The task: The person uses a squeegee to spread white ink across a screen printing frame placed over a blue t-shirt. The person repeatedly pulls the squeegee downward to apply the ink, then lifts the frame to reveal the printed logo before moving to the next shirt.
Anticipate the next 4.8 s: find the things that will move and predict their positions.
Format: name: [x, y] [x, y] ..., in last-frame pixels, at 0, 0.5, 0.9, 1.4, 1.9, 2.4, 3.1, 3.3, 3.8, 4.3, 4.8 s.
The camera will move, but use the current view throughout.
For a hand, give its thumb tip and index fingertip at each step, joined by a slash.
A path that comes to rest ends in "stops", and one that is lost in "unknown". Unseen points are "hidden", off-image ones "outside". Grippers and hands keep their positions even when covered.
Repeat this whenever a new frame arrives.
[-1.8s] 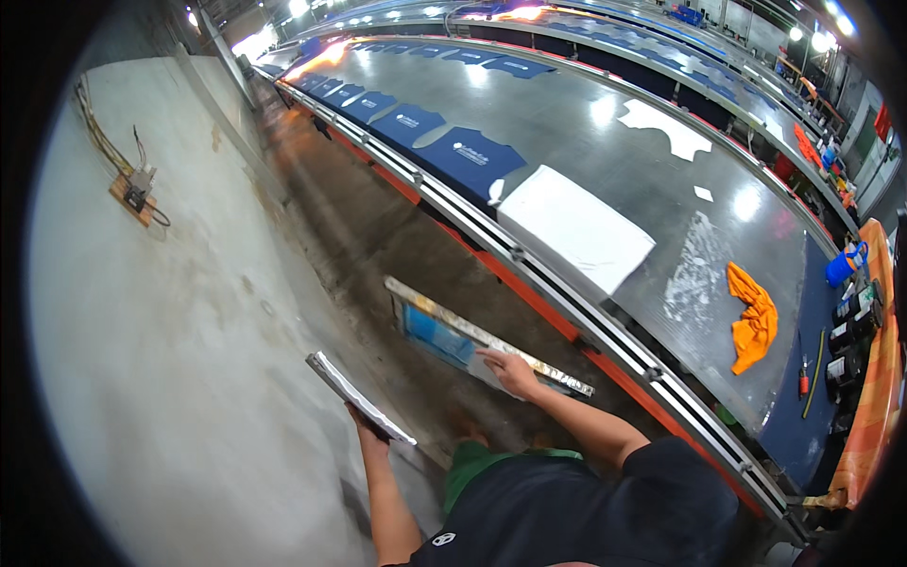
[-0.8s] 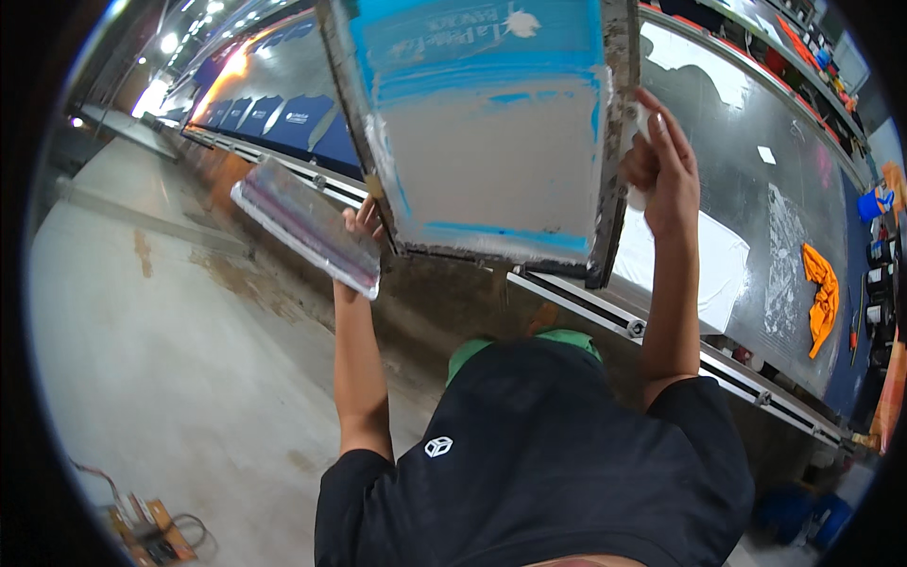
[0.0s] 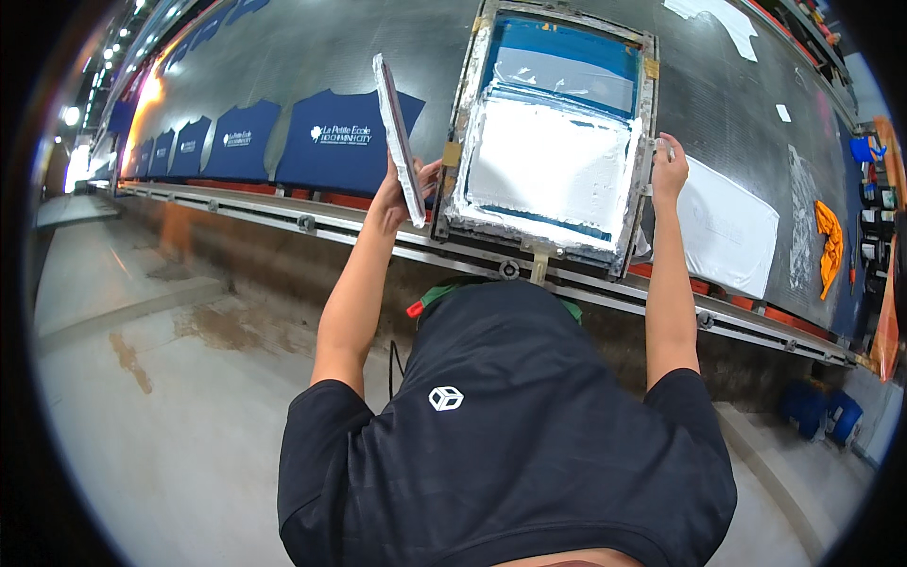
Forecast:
ink-stained squeegee: [400, 139] [416, 138] [543, 164] [560, 188] [529, 187] [544, 160] [565, 102] [574, 106] [571, 111] [537, 238] [569, 115]
left hand: [412, 157]/[417, 167] [396, 132]/[439, 154] [523, 162]/[484, 150] [552, 197]/[523, 171] [520, 193]/[492, 168] [521, 161]/[500, 142] [529, 102]/[524, 82] [538, 100]/[537, 85] [528, 109]/[522, 95] [475, 236]/[499, 218] [521, 112]/[519, 97]
right hand: [660, 144]/[660, 137] [658, 141]/[658, 136] [651, 144]/[649, 142] [572, 203]/[598, 191] [542, 190]/[567, 181] [643, 127]/[650, 118] [650, 141]/[646, 140] [644, 140]/[652, 126] [607, 126]/[616, 117] [590, 267]/[583, 238] [610, 127]/[618, 118]

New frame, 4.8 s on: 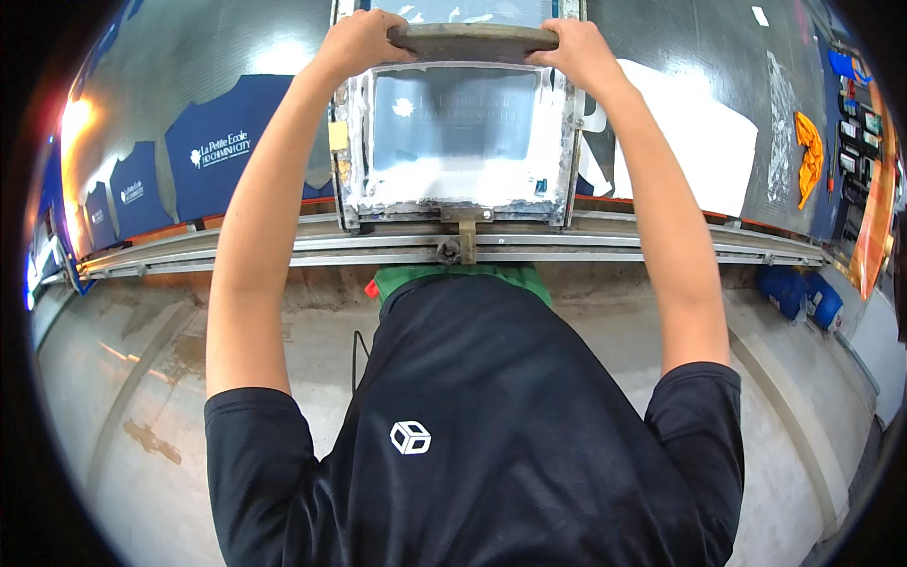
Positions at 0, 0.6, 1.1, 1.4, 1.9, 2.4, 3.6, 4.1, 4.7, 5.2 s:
ink-stained squeegee: [472, 41] [477, 50] [473, 184] [481, 143] [469, 72] [475, 104] [229, 202] [216, 198] [227, 197] [224, 210]
metal screen printing frame with blue mesh: [459, 88] [459, 88] [459, 88] [459, 88] [459, 88] [465, 66] [188, 135] [157, 165] [154, 159] [191, 137]
left hand: [407, 54]/[401, 34] [414, 70]/[403, 53] [405, 191]/[414, 175] [456, 153]/[422, 129] [454, 86]/[420, 64] [417, 123]/[446, 95] [213, 219]/[201, 201] [104, 284]/[105, 295] [209, 215]/[208, 201] [193, 225]/[194, 211]
right hand: [533, 48]/[542, 34] [535, 62]/[546, 45] [542, 190]/[532, 167] [503, 160]/[528, 125] [595, 40]/[595, 34] [601, 43]/[593, 42] [292, 78]/[315, 55] [242, 197]/[240, 181] [241, 142]/[262, 128] [308, 49]/[319, 45]

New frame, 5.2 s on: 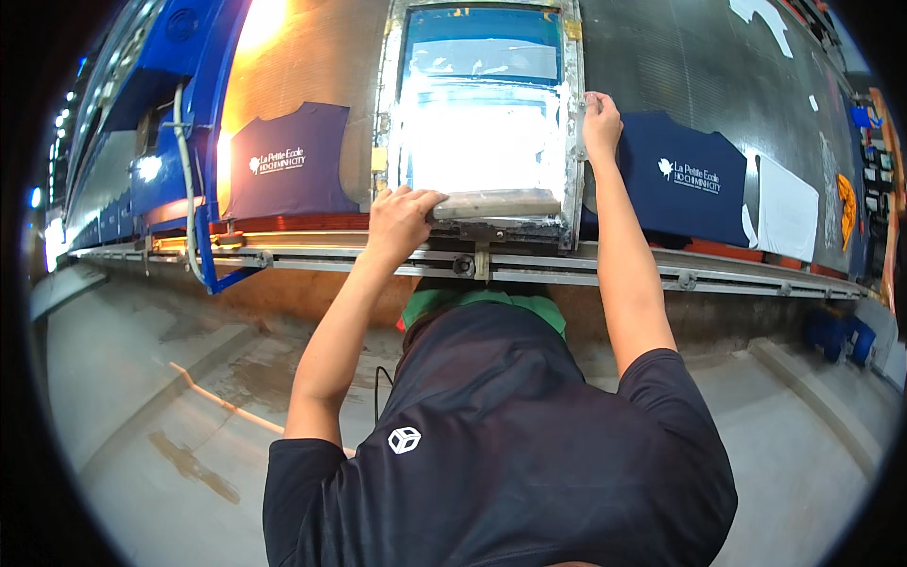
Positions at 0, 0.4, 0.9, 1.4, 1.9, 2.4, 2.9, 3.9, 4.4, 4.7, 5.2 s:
ink-stained squeegee: [489, 207] [496, 98] [494, 105] [488, 235] [500, 130] [503, 95] [493, 212] [499, 103] [459, 217] [331, 209] [308, 157]
metal screen printing frame with blue mesh: [479, 116] [479, 106] [478, 121] [478, 121] [478, 121] [478, 121] [478, 121] [491, 119] [431, 123] [313, 140] [310, 137]
left hand: [429, 214]/[442, 198] [446, 110]/[450, 93] [447, 118]/[446, 104] [425, 248]/[448, 227] [452, 138]/[449, 121] [455, 106]/[454, 91] [441, 213]/[448, 199] [468, 112]/[465, 91] [417, 244]/[433, 211] [302, 227]/[303, 206] [274, 176]/[282, 161]
right hand: [590, 94]/[590, 95] [596, 105]/[601, 102] [532, 114]/[542, 99] [547, 256]/[533, 230] [542, 140]/[548, 125] [539, 107]/[551, 95] [545, 213]/[539, 199] [593, 105]/[590, 105] [561, 91]/[558, 91] [422, 100]/[425, 101] [392, 111]/[400, 109]

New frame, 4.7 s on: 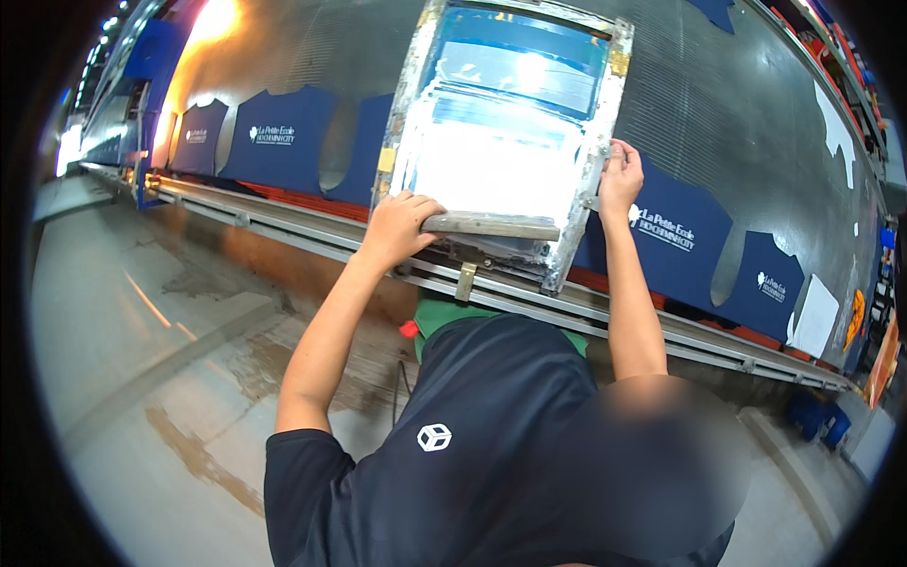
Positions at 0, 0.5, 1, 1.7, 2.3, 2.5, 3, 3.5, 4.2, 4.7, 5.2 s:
ink-stained squeegee: [486, 227] [467, 150] [474, 111] [464, 147] [457, 175] [489, 95] [442, 216] [455, 170] [445, 217] [286, 179] [293, 113]
metal screen printing frame with blue mesh: [503, 139] [470, 124] [469, 129] [469, 129] [469, 129] [469, 129] [469, 129] [469, 129] [466, 124] [294, 105] [292, 107]
left hand: [435, 235]/[447, 210] [405, 153]/[422, 139] [420, 110]/[431, 96] [401, 147]/[416, 134] [406, 172]/[416, 158] [436, 98]/[440, 83] [396, 207]/[401, 193] [438, 172]/[436, 153] [402, 221]/[430, 198] [258, 191]/[262, 171] [259, 124]/[268, 110]
right hand: [619, 145]/[615, 145] [585, 141]/[586, 139] [523, 133]/[531, 120] [517, 176]/[520, 164] [508, 195]/[513, 176] [529, 119]/[542, 108] [491, 234]/[492, 213] [492, 163]/[513, 158] [600, 123]/[601, 123] [388, 88]/[391, 88] [366, 92]/[379, 88]

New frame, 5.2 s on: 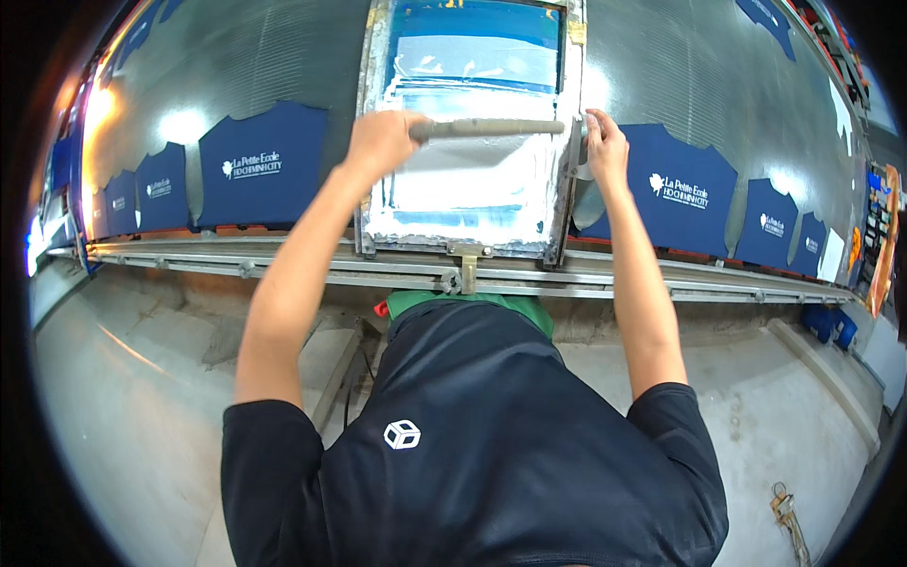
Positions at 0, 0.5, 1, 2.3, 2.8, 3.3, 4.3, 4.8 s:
ink-stained squeegee: [485, 129] [480, 135] [471, 211] [466, 228] [453, 188] [486, 100] [284, 223] [264, 234]
metal screen printing frame with blue mesh: [471, 120] [470, 128] [470, 128] [470, 128] [470, 128] [470, 115] [271, 138] [286, 121]
left hand: [417, 143]/[429, 123] [421, 144]/[429, 126] [397, 221]/[418, 198] [413, 225]/[419, 209] [440, 200]/[413, 171] [448, 114]/[448, 92] [245, 244]/[245, 221] [226, 244]/[235, 220]
right hand: [593, 116]/[593, 111] [535, 149]/[541, 132] [538, 221]/[534, 202] [525, 237]/[522, 213] [479, 196]/[512, 181] [589, 120]/[591, 113] [362, 99]/[365, 96] [344, 109]/[350, 99]

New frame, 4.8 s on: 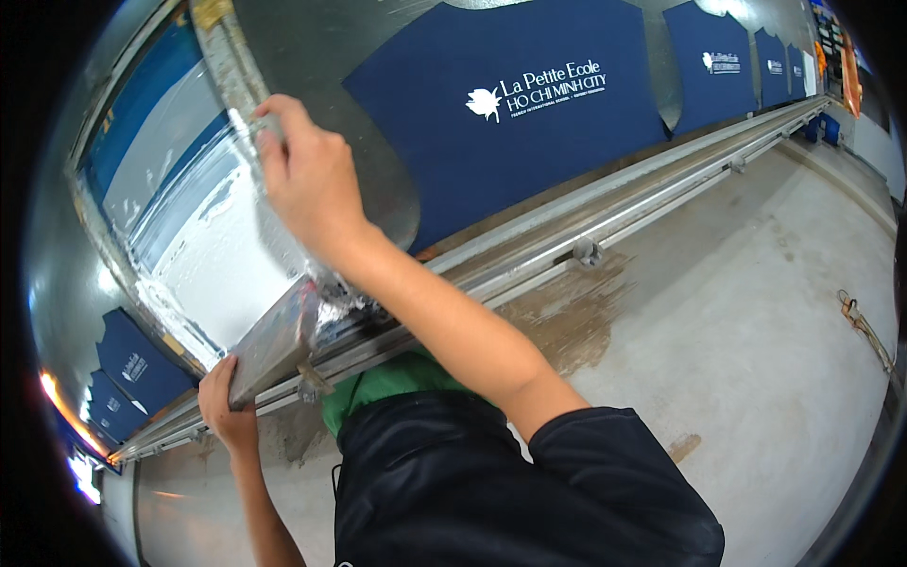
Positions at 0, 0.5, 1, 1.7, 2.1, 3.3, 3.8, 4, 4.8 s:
ink-stained squeegee: [272, 344] [252, 379] [238, 392] [240, 362] [273, 333] [271, 322] [181, 209] [229, 240] [272, 294]
metal screen printing frame with blue mesh: [198, 206] [183, 198] [164, 193] [185, 189] [199, 220] [198, 248] stops
left hand: [241, 390]/[230, 360] [235, 392]/[223, 367] [233, 395]/[218, 371] [227, 399]/[217, 367] [247, 391]/[237, 361] [230, 345]/[233, 323] [166, 268]/[156, 237] [194, 281]/[194, 263] [242, 321]/[233, 302]
right hand: [270, 132]/[271, 112] [251, 162]/[262, 119] [242, 170]/[255, 124] [256, 156]/[252, 127] [266, 119]/[264, 112] [331, 294]/[299, 281] [225, 183]/[222, 151] [279, 211]/[266, 190] [326, 259]/[302, 250]

